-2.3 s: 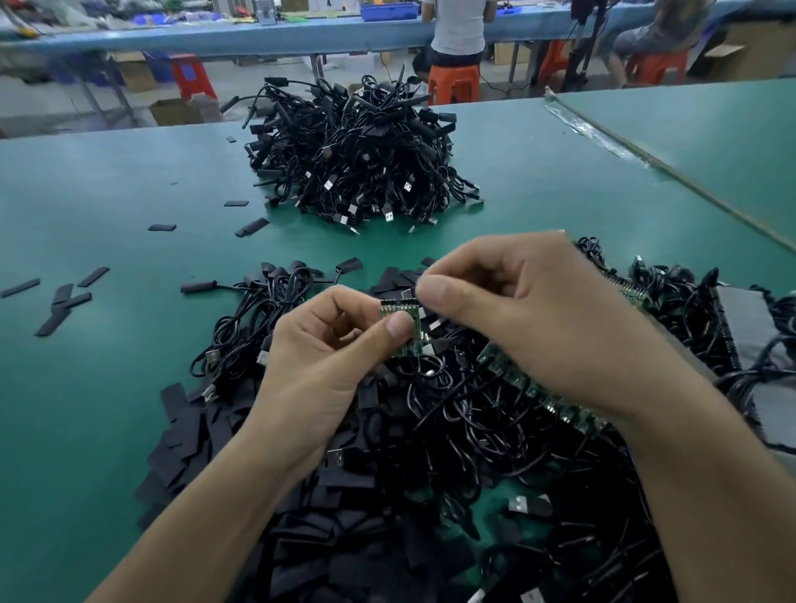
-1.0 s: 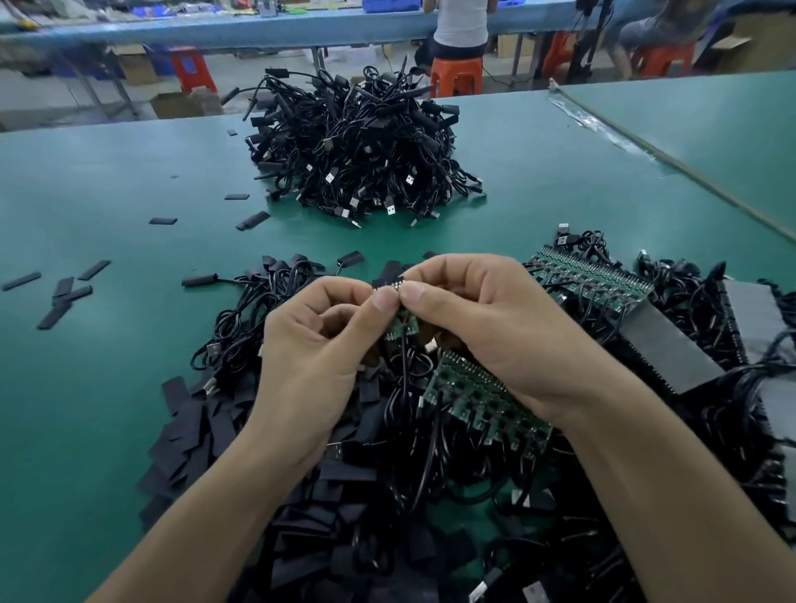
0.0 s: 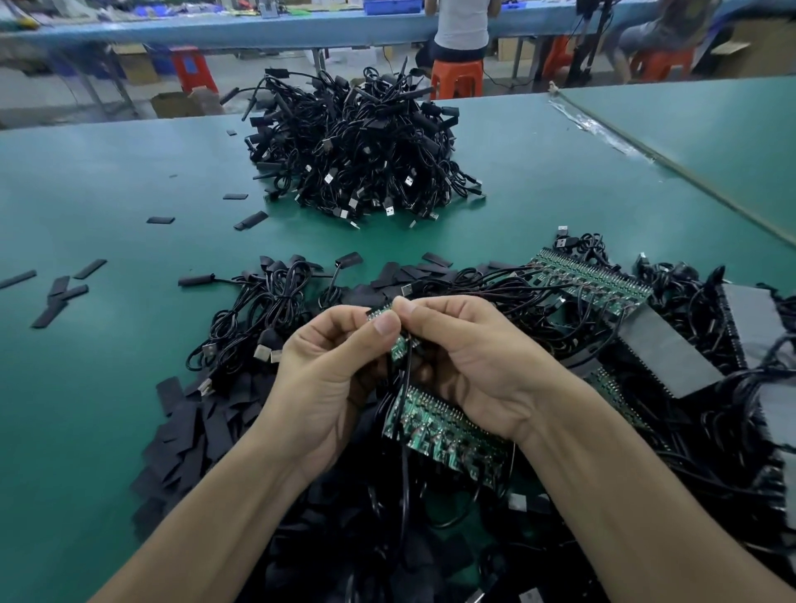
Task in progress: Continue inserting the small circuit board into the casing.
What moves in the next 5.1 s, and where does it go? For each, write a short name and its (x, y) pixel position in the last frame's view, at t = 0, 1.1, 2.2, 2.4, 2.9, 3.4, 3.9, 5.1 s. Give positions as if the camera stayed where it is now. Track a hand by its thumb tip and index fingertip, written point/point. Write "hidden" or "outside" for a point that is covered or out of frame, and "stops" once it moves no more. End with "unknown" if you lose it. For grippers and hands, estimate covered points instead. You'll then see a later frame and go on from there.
small green circuit board with black USB cable: (393, 338) (386, 306) (389, 333) (395, 343) (395, 354) (391, 359) (399, 349) (394, 345)
small green circuit board with black USB cable: (404, 347) (401, 303) (402, 334) (405, 344) (405, 356) (401, 357) (412, 345) (419, 326)
long green circuit board strip with cables: (448, 435) (490, 447) (497, 485) (496, 484) (496, 483) (506, 486) (497, 471) (508, 474)
left hand: (408, 328)/(379, 333) (393, 315)/(388, 306) (395, 314)/(388, 312) (399, 324)/(391, 325) (386, 336)/(380, 341) (388, 318)/(380, 365) (407, 360)/(393, 383) (405, 347)/(396, 377)
right hand: (389, 307)/(374, 328) (397, 318)/(402, 314) (393, 291)/(373, 315) (390, 305)/(367, 322) (384, 322)/(375, 342) (390, 322)/(398, 342) (407, 357)/(412, 358) (425, 322)/(419, 328)

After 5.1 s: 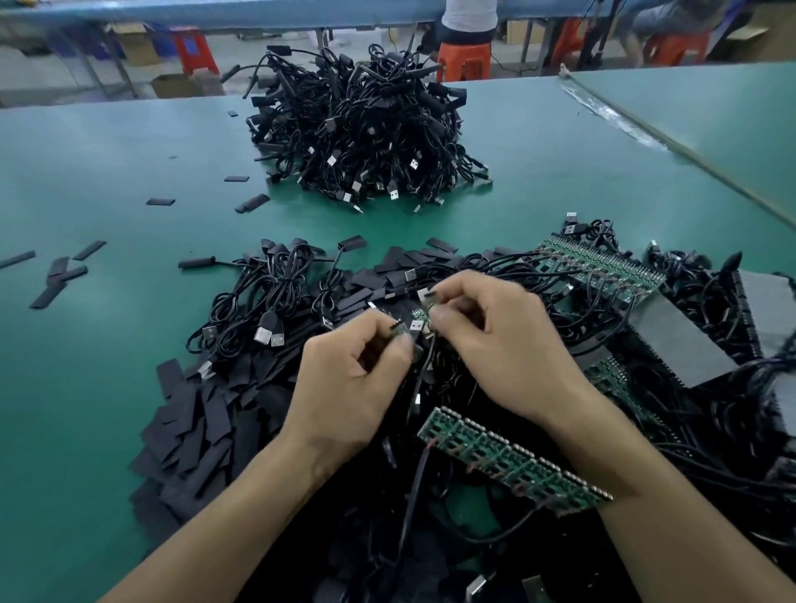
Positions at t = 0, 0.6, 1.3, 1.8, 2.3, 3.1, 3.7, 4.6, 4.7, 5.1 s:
small green circuit board with black USB cable: (398, 329) (271, 234) (291, 239) (308, 243) (326, 245) (365, 262) (397, 274) (449, 291) (450, 299) (442, 293)
long green circuit board strip with cables: (514, 461) (555, 487) (555, 487) (558, 362) (580, 340) (625, 299) stops
flat black sleeve casing: hidden hidden hidden hidden hidden hidden (423, 325) (494, 268) (491, 275) (487, 287)
left hand: (410, 332)/(400, 362) (268, 221)/(286, 251) (294, 235)/(310, 258) (308, 239)/(329, 263) (319, 248)/(348, 250) (348, 253)/(376, 235) (379, 286)/(387, 241) (438, 309)/(437, 298) (437, 316)/(441, 298) (424, 301)/(433, 283)
right hand: (430, 307)/(424, 313) (459, 278)/(483, 329) (458, 287)/(476, 336) (510, 323)/(509, 314) (531, 305)/(494, 283) (381, 384)/(372, 350) (414, 285)/(422, 300) (462, 281)/(469, 246) (458, 292)/(462, 258) (458, 306)/(465, 272)

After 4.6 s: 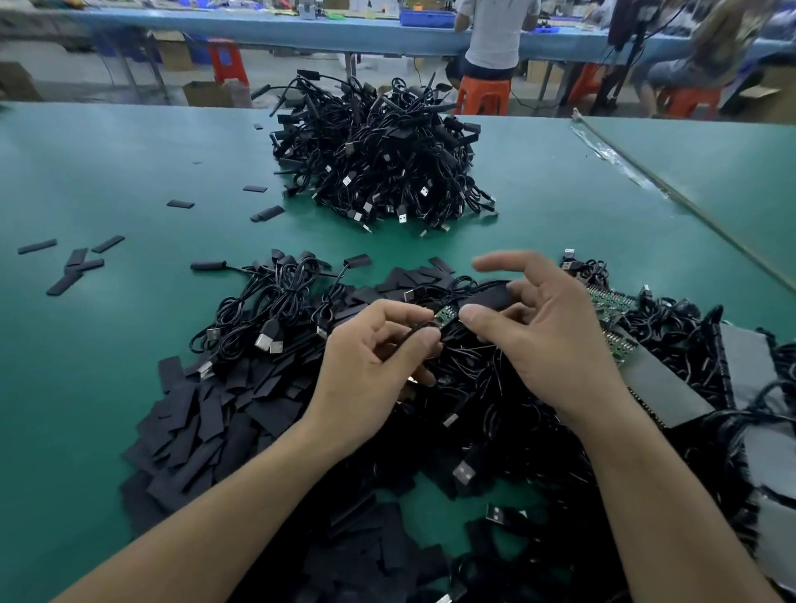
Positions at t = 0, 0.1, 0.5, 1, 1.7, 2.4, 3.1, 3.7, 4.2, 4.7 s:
small green circuit board with black USB cable: (444, 317) (445, 324) (438, 318) (434, 324) (432, 327) (430, 323) (431, 327) (431, 333) (428, 331) (426, 338)
flat black sleeve casing: (488, 300) (484, 306) (480, 316) (481, 323) (476, 327) (481, 320) (475, 326) (472, 334) (462, 331) (454, 339)
left hand: (433, 333)/(432, 322) (431, 339)/(436, 323) (420, 324)/(430, 308) (407, 322)/(425, 308) (406, 320)/(425, 310) (406, 320)/(424, 310) (407, 323)/(426, 316) (413, 330)/(429, 320) (423, 323)/(423, 344) (420, 330)/(430, 345)
right hand: (457, 308)/(466, 276) (453, 318)/(458, 287) (452, 332)/(461, 301) (458, 338)/(458, 310) (455, 350)/(451, 315) (459, 331)/(461, 309) (447, 344)/(446, 315) (443, 351)/(443, 320) (434, 345)/(439, 316) (430, 355)/(432, 323)

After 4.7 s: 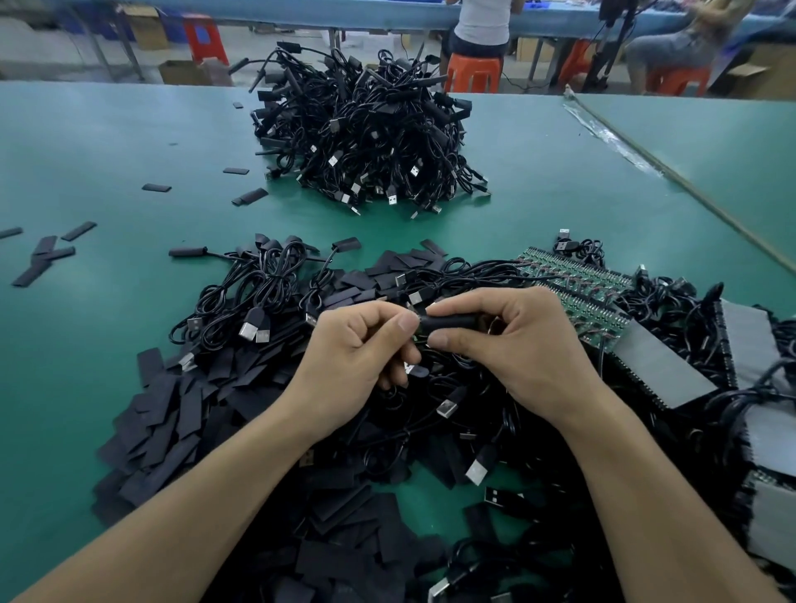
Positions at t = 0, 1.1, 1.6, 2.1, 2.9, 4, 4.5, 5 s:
small green circuit board with black USB cable: (420, 323) (426, 335) (425, 317) (419, 311) (471, 254) (234, 201) hidden hidden
long green circuit board strip with cables: (592, 323) (592, 323) (592, 323) (592, 323) hidden (523, 297) (474, 276) (479, 285)
flat black sleeve casing: (449, 323) (455, 332) (442, 310) (432, 301) (490, 252) (218, 192) hidden hidden
left hand: (414, 315)/(424, 331) (420, 342)/(425, 344) (410, 321)/(422, 336) (403, 314)/(413, 333) (408, 294)/(398, 319) (302, 271)/(257, 250) (450, 314)/(454, 274) (443, 312)/(418, 305)
right hand: (424, 340)/(427, 307) (428, 349)/(425, 320) (451, 293)/(466, 281) (441, 306)/(443, 279) (512, 253)/(515, 256) (504, 300)/(500, 280) (450, 283)/(463, 250) (431, 289)/(424, 297)

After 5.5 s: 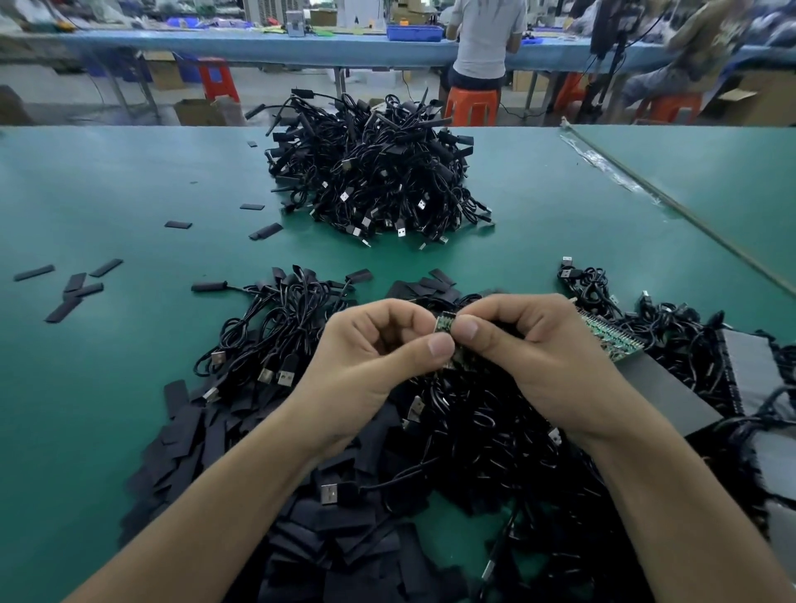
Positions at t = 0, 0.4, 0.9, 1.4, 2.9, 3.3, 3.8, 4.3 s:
long green circuit board strip with cables: (479, 333) (455, 358) (479, 330) (555, 335) (582, 358) stops
small green circuit board with black USB cable: (444, 324) (434, 343) (406, 328) (243, 200) (424, 326) (418, 324) (412, 322) (411, 326)
flat black sleeve casing: hidden hidden hidden hidden (442, 344) (442, 350) (452, 323) (441, 328)
left hand: (459, 353)/(442, 343) (445, 357)/(436, 355) (411, 330)/(415, 333) (243, 206)/(247, 214) (421, 333)/(423, 336) (420, 338)/(419, 348) (394, 327)/(398, 316) (392, 324)/(403, 319)
right hand: (451, 324)/(440, 336) (442, 341)/(429, 353) (470, 296)/(462, 315) (556, 313)/(542, 294) (434, 342)/(431, 330) (408, 361)/(409, 331) (439, 329)/(439, 312) (434, 336)/(430, 322)

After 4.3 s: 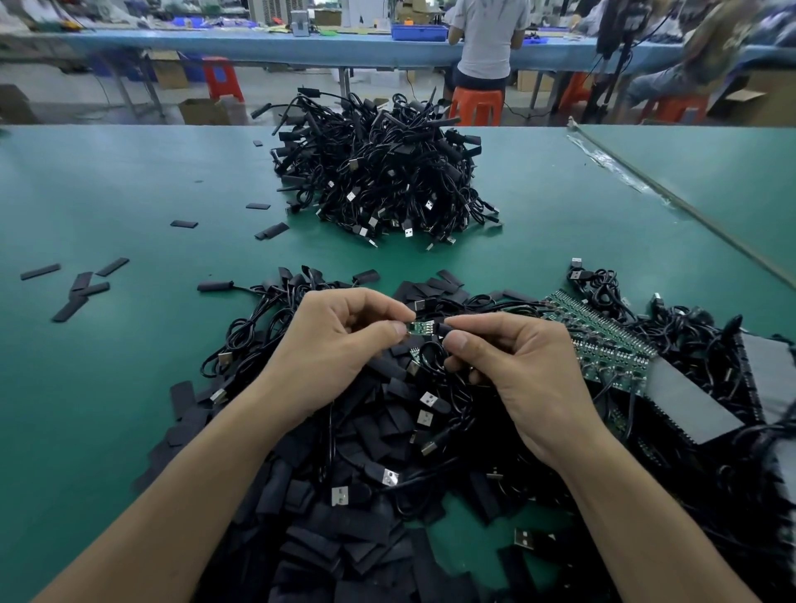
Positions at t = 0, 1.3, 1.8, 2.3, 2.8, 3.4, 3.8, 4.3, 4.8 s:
long green circuit board strip with cables: (606, 366) (606, 366) (606, 366) (606, 366) (606, 366) (606, 366) (606, 366) (571, 341) (539, 319)
small green circuit board with black USB cable: (422, 328) (418, 340) (418, 335) (420, 339) (420, 343) (426, 331) (438, 330) (294, 256) hidden
flat black sleeve casing: (453, 331) (447, 350) (445, 337) (454, 343) (451, 343) (442, 325) (454, 322) (296, 246) hidden
left hand: (402, 326)/(413, 321) (415, 345)/(416, 324) (409, 333)/(408, 341) (416, 343)/(411, 357) (414, 348)/(420, 358) (417, 335)/(422, 350) (434, 344)/(429, 345) (307, 279)/(290, 241) (393, 316)/(396, 292)
right hand: (446, 339)/(441, 325) (431, 358)/(429, 334) (436, 343)/(438, 332) (432, 346)/(429, 333) (429, 351)/(431, 321) (448, 330)/(455, 308) (472, 315)/(469, 312) (508, 334)/(505, 305) (488, 334)/(494, 305)

